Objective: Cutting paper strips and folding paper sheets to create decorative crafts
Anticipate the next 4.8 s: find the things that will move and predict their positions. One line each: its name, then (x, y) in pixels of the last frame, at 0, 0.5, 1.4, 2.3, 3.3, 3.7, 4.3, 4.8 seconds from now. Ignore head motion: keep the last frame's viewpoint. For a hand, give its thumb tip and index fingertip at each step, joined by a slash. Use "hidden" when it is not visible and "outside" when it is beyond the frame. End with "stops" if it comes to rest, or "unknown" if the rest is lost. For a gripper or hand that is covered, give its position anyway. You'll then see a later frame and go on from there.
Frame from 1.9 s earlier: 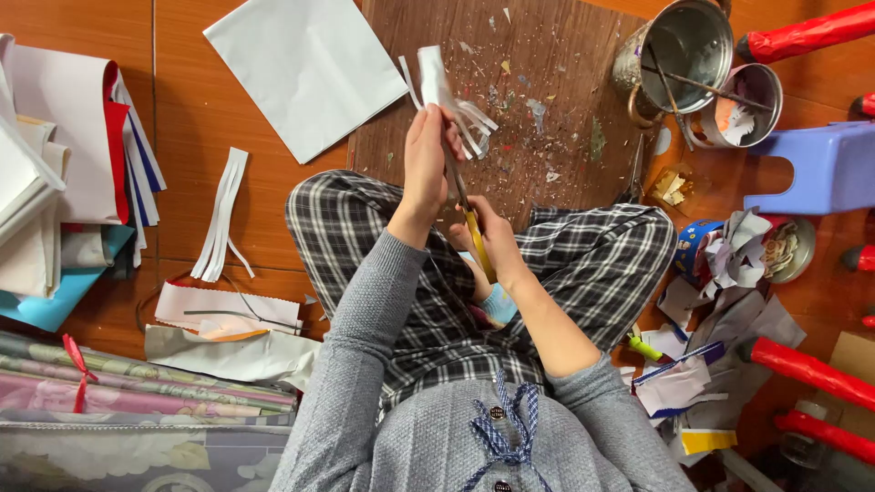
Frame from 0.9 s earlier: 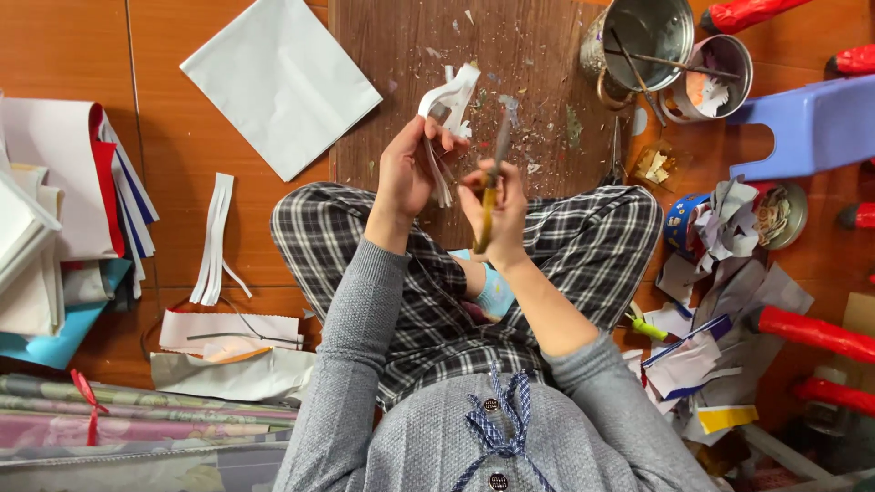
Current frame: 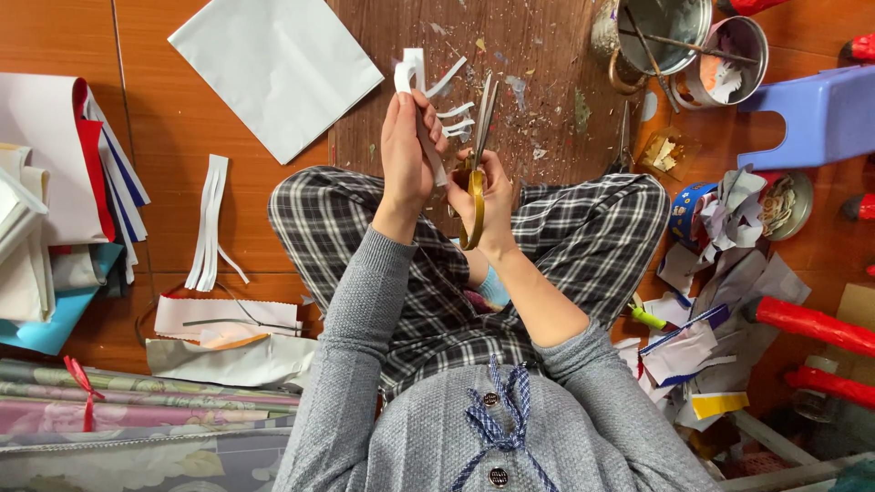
gold-handled scissors: (477, 164) (466, 217) (454, 208) (460, 200) (462, 209) (463, 211) (473, 202) (481, 205)
fringed white paper strip: (414, 85) (398, 85) (398, 83) (430, 96) (418, 92) (424, 94) (449, 105) (471, 120)
left hand: (402, 95)/(424, 102) (389, 89)/(409, 100) (393, 92)/(415, 103) (416, 102)/(439, 115) (412, 92)/(433, 98) (415, 91)/(435, 99) (449, 105)/(441, 105) (467, 122)/(459, 128)
right hand: (442, 182)/(457, 158) (466, 205)/(449, 211) (439, 222)/(443, 217) (439, 210)/(448, 205) (444, 222)/(453, 206) (445, 223)/(451, 208) (455, 207)/(464, 195) (459, 209)/(471, 194)

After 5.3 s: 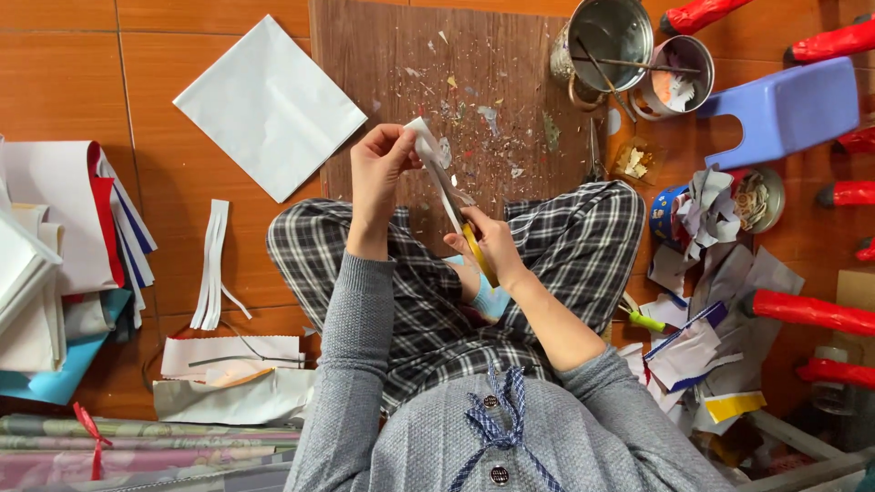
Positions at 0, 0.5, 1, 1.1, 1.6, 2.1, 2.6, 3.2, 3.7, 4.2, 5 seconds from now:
gold-handled scissors: (462, 225) (462, 223) (465, 220) (465, 219) (480, 242) (510, 150) (464, 141) (487, 177) (537, 140) (554, 135) (552, 138)
fringed white paper strip: (429, 148) (441, 152) (449, 158) (449, 158) (414, 159) (428, 252) (214, 213) (219, 250) (198, 238) stops
folded white paper sheet: (269, 108) (269, 108) (269, 108) (269, 108) (269, 108) (269, 108) (269, 108) (269, 108) (269, 108) (277, 104) (442, 157)
left hand: (412, 130)/(412, 134) (430, 138)/(426, 140) (441, 146)/(435, 149) (442, 145)/(436, 148) (389, 131)/(379, 137) (466, 184)/(463, 183) (232, 247)/(217, 229) (233, 259)/(196, 250) (250, 164)/(204, 161) (270, 165)/(225, 154) (393, 180)/(395, 156)
right hand: (445, 237)/(453, 222) (444, 231)/(452, 221) (445, 224)/(454, 216) (446, 225)/(454, 218) (453, 246)/(459, 219) (481, 179)/(492, 152) (444, 168)/(446, 141) (472, 193)/(475, 181) (520, 154)/(542, 132) (552, 146)/(569, 126) (482, 172)/(475, 175)

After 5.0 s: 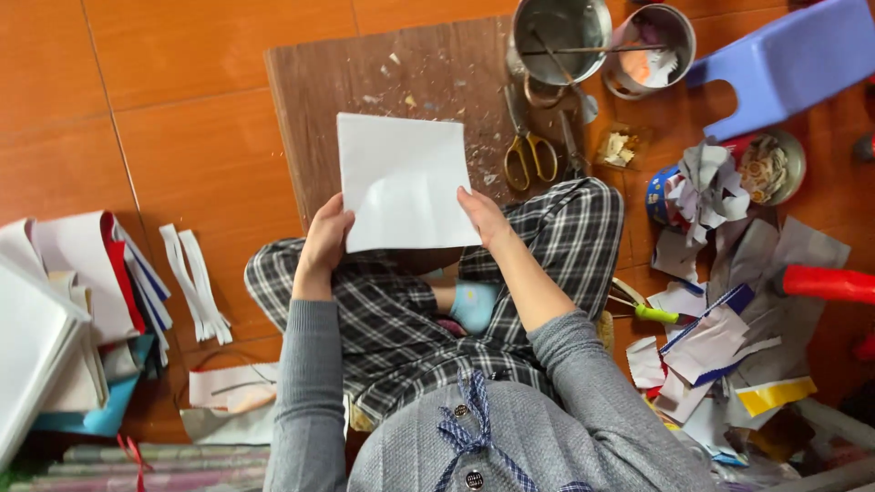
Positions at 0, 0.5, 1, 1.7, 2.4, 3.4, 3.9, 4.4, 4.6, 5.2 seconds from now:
folded white paper sheet: (406, 182) (413, 154) (415, 132) (423, 132) stops
left hand: (359, 212)/(360, 187) (353, 191)/(360, 179) (369, 181)/(370, 181) (393, 202)/(394, 192) (384, 191)/(380, 186) (379, 178)/(370, 174) (372, 181)/(358, 159) stops
right hand: (455, 187)/(452, 188) (456, 164)/(458, 158) (428, 175)/(419, 170) (409, 190)/(409, 190) (470, 174)/(477, 174) (473, 165)/(485, 163) (477, 165)/(488, 149) (421, 221)/(400, 188) (452, 214)/(429, 183) (479, 183)/(482, 159)

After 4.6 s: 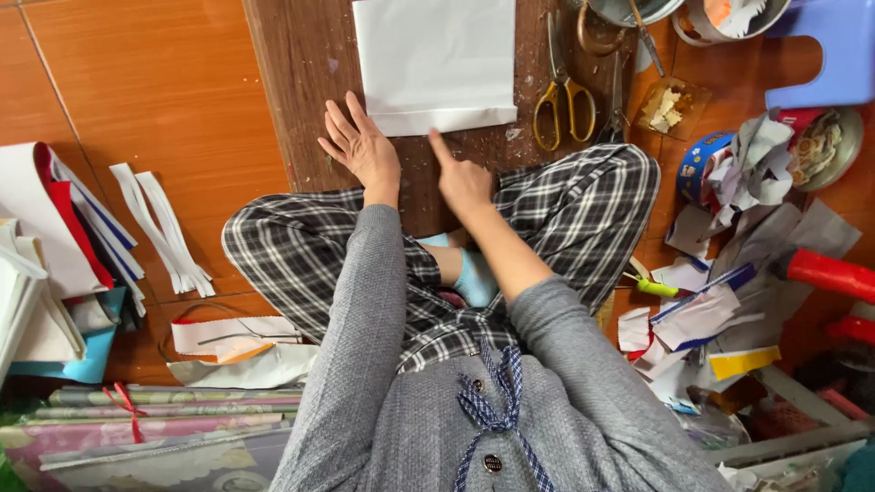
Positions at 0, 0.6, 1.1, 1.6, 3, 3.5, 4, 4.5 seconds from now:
gold-handled scissors: (561, 85) (561, 85) (561, 85) (561, 85) (561, 85) (530, 93) (422, 192) (420, 191)
folded white paper sheet: (436, 61) (437, 66) (440, 62) (435, 62) (389, 69) (381, 60) (382, 59) (389, 65)
left hand: (362, 122)/(348, 95) (369, 121)/(349, 93) (370, 129)/(367, 124) (371, 133)/(364, 131) (363, 103)/(365, 109) (356, 102)/(355, 107) (356, 101)/(362, 126) (364, 103)/(367, 123)
right hand: (455, 171)/(431, 130) (491, 140)/(499, 111) (439, 167)/(416, 134) (443, 166)/(410, 132) (495, 138)/(490, 133) (497, 141)/(536, 87) (411, 190)/(403, 191) (404, 189)/(397, 198)

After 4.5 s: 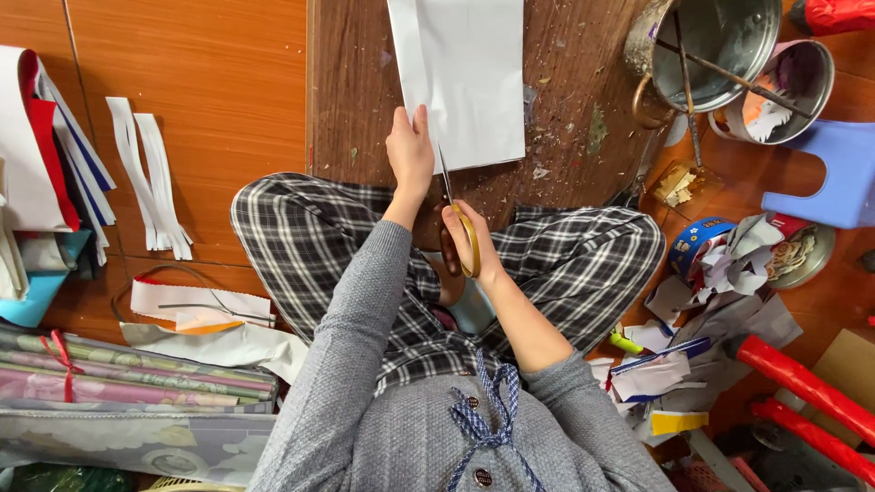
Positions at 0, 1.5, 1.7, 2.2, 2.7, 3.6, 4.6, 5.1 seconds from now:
gold-handled scissors: (453, 208) (467, 183) (467, 175) (472, 161) (464, 139) (523, 222) (480, 341) (475, 324)
folded white paper sheet: (461, 79) (494, 123) (491, 119) (487, 127) (494, 133) (509, 144) stops
plain folded white paper strip: hidden hidden hidden hidden (444, 117) (380, 155) (320, 321) (327, 319)
left hand: (422, 108)/(416, 126) (450, 142)/(443, 166) (450, 141)/(442, 165) (443, 147)/(441, 170) (447, 156)/(442, 177) (435, 176)/(431, 166) (483, 283)/(461, 271) (475, 284)/(462, 284)
right hand: (447, 207)/(433, 212) (457, 167)/(444, 184) (455, 164)/(445, 181) (461, 152)/(443, 163) (452, 126)/(444, 142) (479, 230)/(494, 191) (463, 359)/(446, 299) (447, 321)/(448, 313)

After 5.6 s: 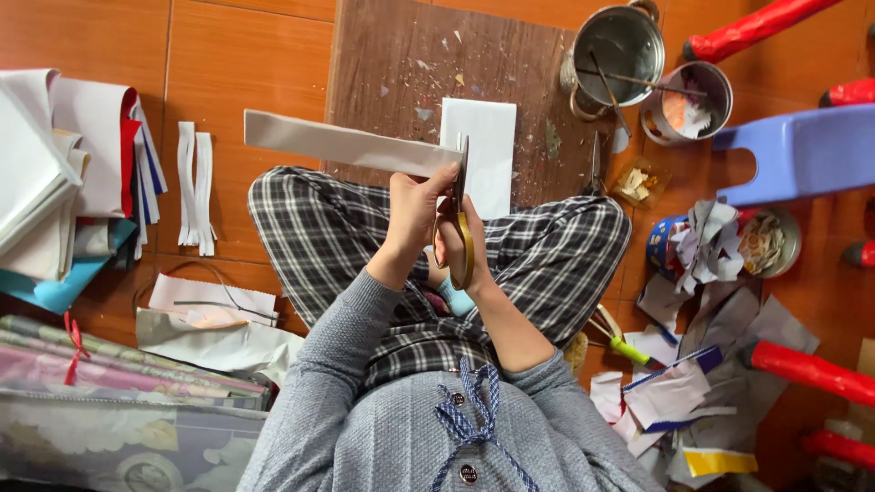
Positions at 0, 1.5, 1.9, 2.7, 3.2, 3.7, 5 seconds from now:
gold-handled scissors: (461, 202) (467, 195) (473, 202) (470, 202) (472, 204) (478, 192) (444, 201)
plain folded white paper strip: (353, 145) (436, 91) (450, 101) (460, 103) (464, 114) (454, 110) (428, 135)
left hand: (457, 162)/(448, 171) (462, 164)/(456, 164) (466, 172)/(463, 170) (473, 158)/(465, 162) (476, 166)/(468, 169) (474, 167)/(465, 168) (426, 123)/(422, 139)
right hand: (439, 223)/(436, 214) (457, 207)/(453, 197) (464, 211)/(461, 206) (456, 208)/(457, 204) (462, 206)/(462, 207) (465, 193)/(464, 191) (433, 199)/(432, 202)

